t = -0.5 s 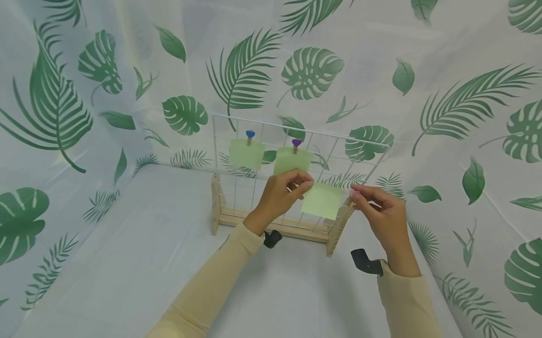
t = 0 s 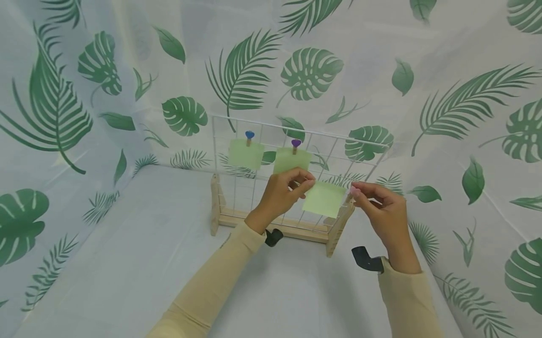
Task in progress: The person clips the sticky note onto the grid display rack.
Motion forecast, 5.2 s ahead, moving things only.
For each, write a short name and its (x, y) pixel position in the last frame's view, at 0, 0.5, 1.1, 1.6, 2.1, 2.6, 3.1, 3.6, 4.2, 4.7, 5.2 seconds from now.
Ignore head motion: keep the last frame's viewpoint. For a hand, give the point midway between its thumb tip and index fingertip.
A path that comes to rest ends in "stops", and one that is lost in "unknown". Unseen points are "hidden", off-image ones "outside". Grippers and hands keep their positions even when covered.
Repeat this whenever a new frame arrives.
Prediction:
light green sticky note: (324, 199) (325, 196) (326, 193) (327, 189) (329, 187) (331, 185) (333, 184) (334, 181) (335, 178) stops
small wooden clothespin with pink top: (351, 195) (351, 192) (352, 188) (355, 184) (356, 181) (357, 180) (358, 176) (359, 174) (360, 169) (358, 164) (353, 159)
left hand: (322, 182) (324, 180) (324, 177) (326, 174) (327, 170) (330, 169) (331, 167) (331, 166) (334, 162) stops
right hand: (361, 188) (362, 185) (363, 180) (367, 177) (367, 175) (368, 172) (369, 170) (370, 167) (372, 164) (370, 159) (366, 156)

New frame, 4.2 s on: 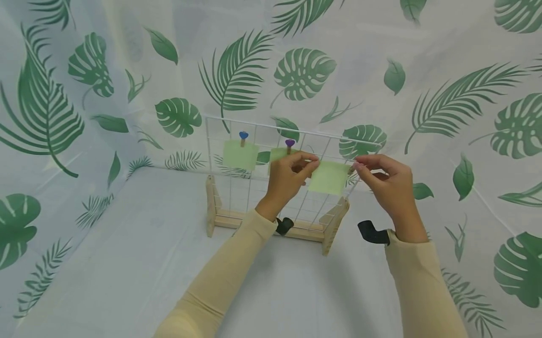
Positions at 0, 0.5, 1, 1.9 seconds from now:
small wooden clothespin with pink top: (353, 168) (351, 163) (346, 158) (339, 154)
right hand: (365, 163) (363, 158) (358, 155) (351, 150)

